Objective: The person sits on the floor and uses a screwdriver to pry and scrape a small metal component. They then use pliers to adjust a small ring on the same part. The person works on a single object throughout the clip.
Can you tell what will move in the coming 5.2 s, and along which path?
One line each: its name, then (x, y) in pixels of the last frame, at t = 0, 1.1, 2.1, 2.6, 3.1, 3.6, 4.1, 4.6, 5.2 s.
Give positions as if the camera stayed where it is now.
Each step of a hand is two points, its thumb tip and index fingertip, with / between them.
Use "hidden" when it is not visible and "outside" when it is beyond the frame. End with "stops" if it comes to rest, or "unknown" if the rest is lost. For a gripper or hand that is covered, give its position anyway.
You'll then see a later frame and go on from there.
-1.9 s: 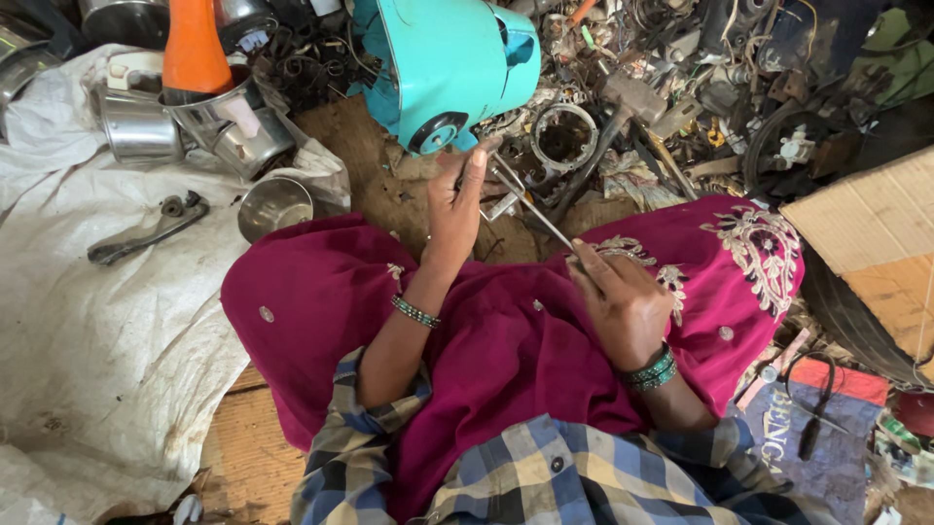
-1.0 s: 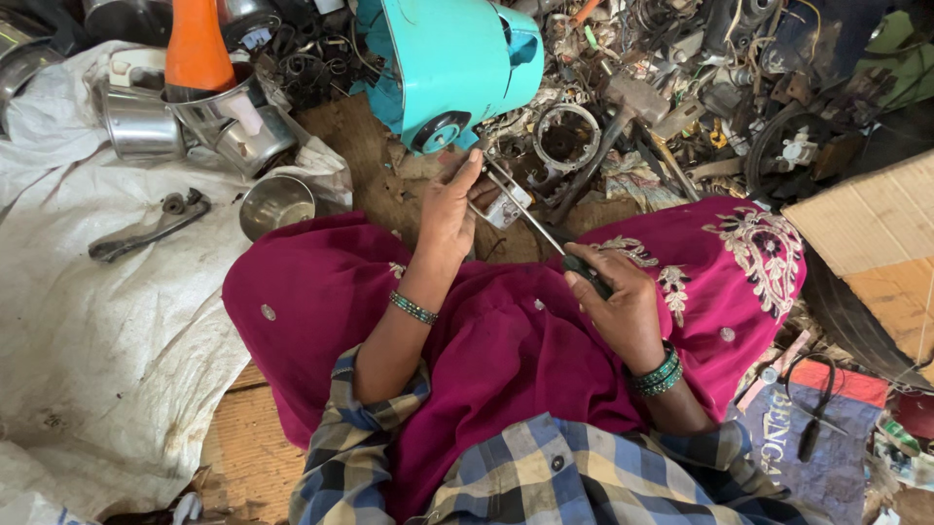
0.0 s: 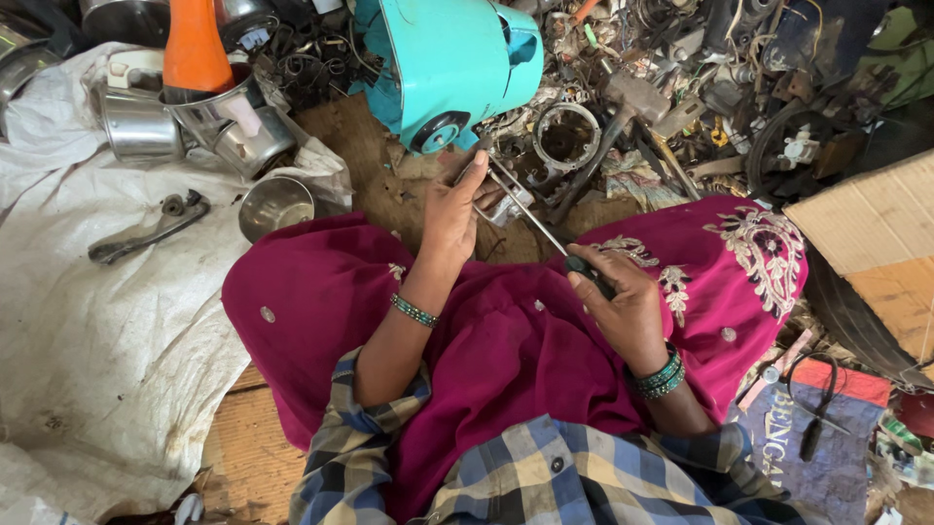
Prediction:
small metal frame bracket: (496, 190) (489, 180) (487, 182) (476, 176) (491, 190) (525, 178) (526, 173) (509, 166) (446, 150)
green-handled screwdriver: (558, 246) (490, 272) (498, 262) (627, 226) outside (900, 208) (707, 257) (729, 236) (818, 184)
left hand: (484, 157)/(490, 147) (480, 152)/(494, 135) (476, 152)/(492, 136) (468, 150)/(466, 132) (486, 161)/(475, 147) (519, 149)/(511, 138) (518, 143)/(504, 132) (502, 145)/(497, 144) (448, 128)/(434, 109)
right hand: (571, 277)/(575, 245) (569, 263)/(554, 251) (562, 265)/(568, 238) (594, 246)/(608, 220) (719, 217)/(745, 207) (714, 275)/(730, 263) (625, 307)/(624, 281) (626, 295)/(622, 269) (622, 270)/(627, 235)

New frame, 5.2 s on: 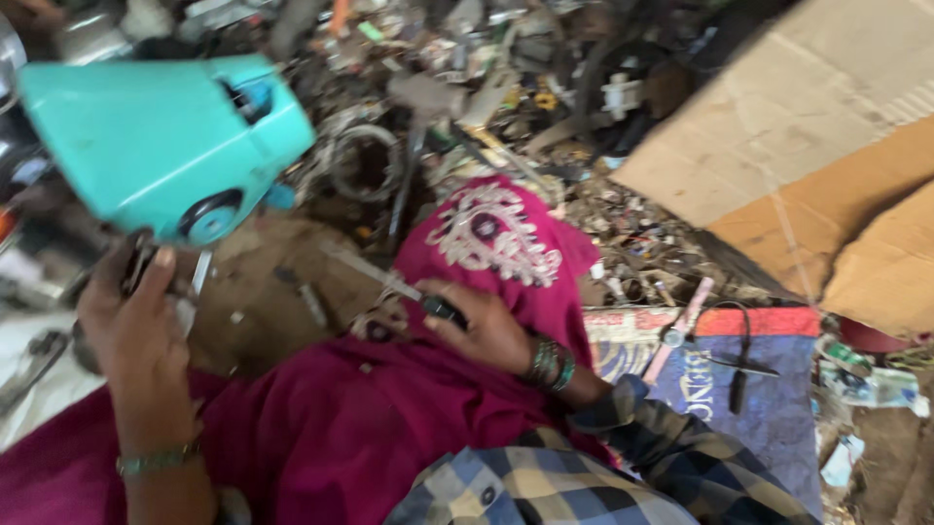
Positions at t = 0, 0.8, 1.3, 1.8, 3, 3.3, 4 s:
small metal frame bracket: (178, 277) outside outside outside (3, 330) outside outside
green-handled screwdriver: (404, 289) (363, 178) (377, 195) stops
turquoise plastic mixer housing: (172, 143) (172, 143) (172, 143) (214, 152) (214, 128) (240, 114) (209, 124)
left hand: (163, 258)/(145, 241) outside outside outside outside outside outside
right hand: (432, 324)/(423, 286) (363, 200)/(389, 159) (316, 247)/(297, 219) (70, 195)/(43, 130) (207, 82)/(224, 36) (116, 96)/(142, 79) (144, 211)/(115, 175)

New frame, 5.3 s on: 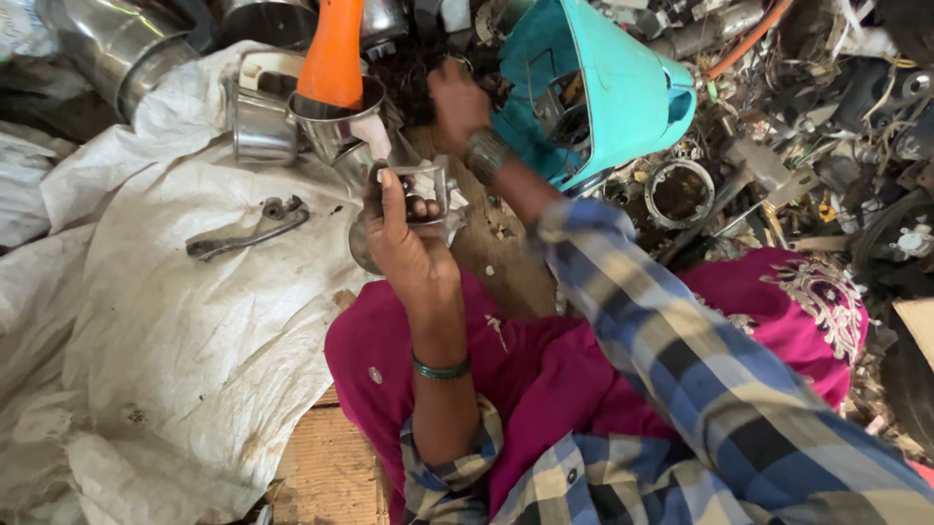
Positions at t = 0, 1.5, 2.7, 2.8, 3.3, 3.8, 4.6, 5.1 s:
small metal frame bracket: (416, 194) (504, 209) (559, 227) (558, 224) (557, 232) (563, 243) (568, 253) (566, 253)
green-handled screwdriver: (727, 226) (727, 226) (720, 232) (720, 234) (720, 226) (693, 259) (628, 325) (635, 333)
bunch of metal rings and scraps: hidden (675, 247) (574, 245) (574, 245) (574, 245) hidden hidden hidden
left hand: (385, 178)/(389, 175) (493, 178)/(489, 174) (550, 195)/(546, 205) (545, 189)/(541, 206) (531, 186)/(535, 194) (552, 191)/(554, 194) (564, 200)/(564, 206) (566, 202)/(566, 208)
right hand: (447, 110)/(438, 87) (803, 271)/(787, 275) (670, 233)/(680, 222) (668, 233)/(683, 220) (684, 226)/(685, 217) (704, 243)/(701, 238) (633, 359)/(629, 319) (635, 359)/(641, 327)

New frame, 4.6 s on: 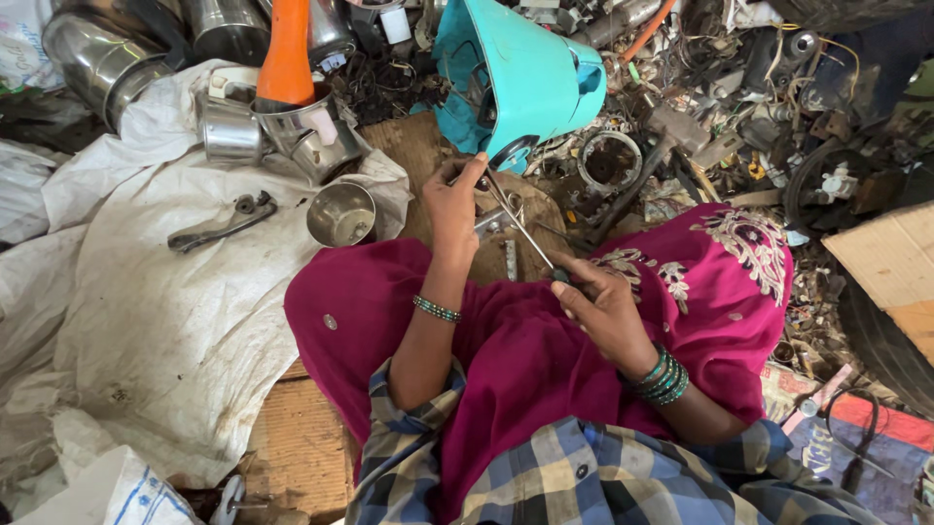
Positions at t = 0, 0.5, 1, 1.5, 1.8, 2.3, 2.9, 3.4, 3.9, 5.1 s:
green-handled screwdriver: (541, 255) (542, 256) (544, 254) (547, 260) (547, 259) (561, 244) (545, 252) (548, 252) (548, 255) (541, 248)
right hand: (555, 290)/(551, 256) (554, 287)/(553, 256) (557, 286)/(555, 255) (564, 272)/(552, 259) (563, 280)/(550, 279) (569, 271)/(579, 246) (568, 279)/(555, 254) (571, 275)/(556, 255) (571, 278)/(554, 256) (549, 271)/(548, 239)

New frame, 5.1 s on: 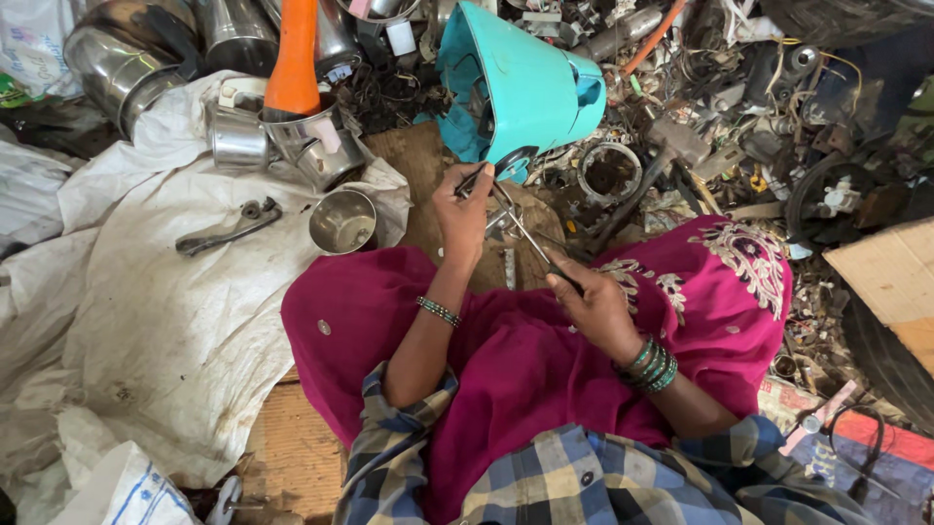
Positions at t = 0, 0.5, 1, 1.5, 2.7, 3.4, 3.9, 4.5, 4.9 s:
small metal frame bracket: (492, 206) (450, 187) (463, 193) (475, 197) (494, 208) (497, 196) (494, 185) (502, 207) (532, 216)
green-handled screwdriver: (541, 255) (544, 204) (109, 93) (508, 211) (584, 218) (534, 230) (565, 220) (554, 226) (554, 226)
left hand: (488, 169)/(488, 167) (423, 158)/(423, 155) (454, 166)/(447, 161) (462, 172)/(461, 167) (485, 182)/(483, 178) (478, 175)/(486, 172) (472, 173)/(478, 162) (495, 180)/(494, 179) (507, 187)/(523, 188)
right hand: (549, 278)/(549, 246) (548, 226)/(542, 194) (152, 94)/(120, 84) (518, 229)/(520, 205) (575, 232)/(574, 230) (539, 261)/(544, 236) (556, 251)/(572, 227) (550, 244)/(557, 220) (551, 242)/(541, 232)

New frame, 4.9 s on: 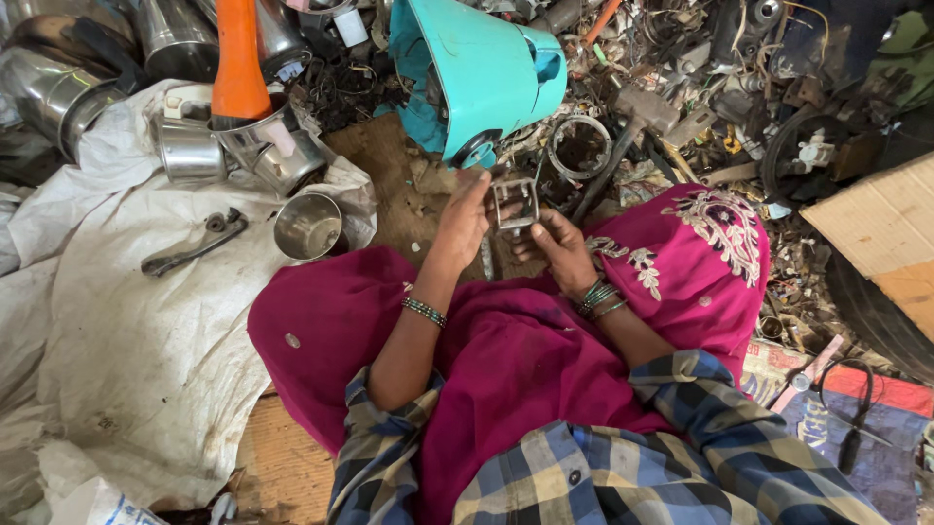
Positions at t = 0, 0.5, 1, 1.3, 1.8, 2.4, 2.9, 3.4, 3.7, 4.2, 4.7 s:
small metal frame bracket: (514, 203) (515, 202) (507, 220) (569, 186) (593, 177) (540, 192) (514, 222) (521, 209) stops
left hand: (484, 176)/(502, 174) (504, 192)/(504, 181) (501, 212)/(494, 202) (322, 191)/(328, 194) (299, 230)/(312, 197) (431, 197)/(435, 192) (368, 166)/(373, 164) outside outside outside outside
right hand: (535, 227)/(525, 217) (537, 226)/(532, 212) (519, 227)/(520, 228) (584, 198)/(568, 197) (606, 182)/(585, 184) (552, 204)/(546, 202) (528, 230)/(533, 214) stops

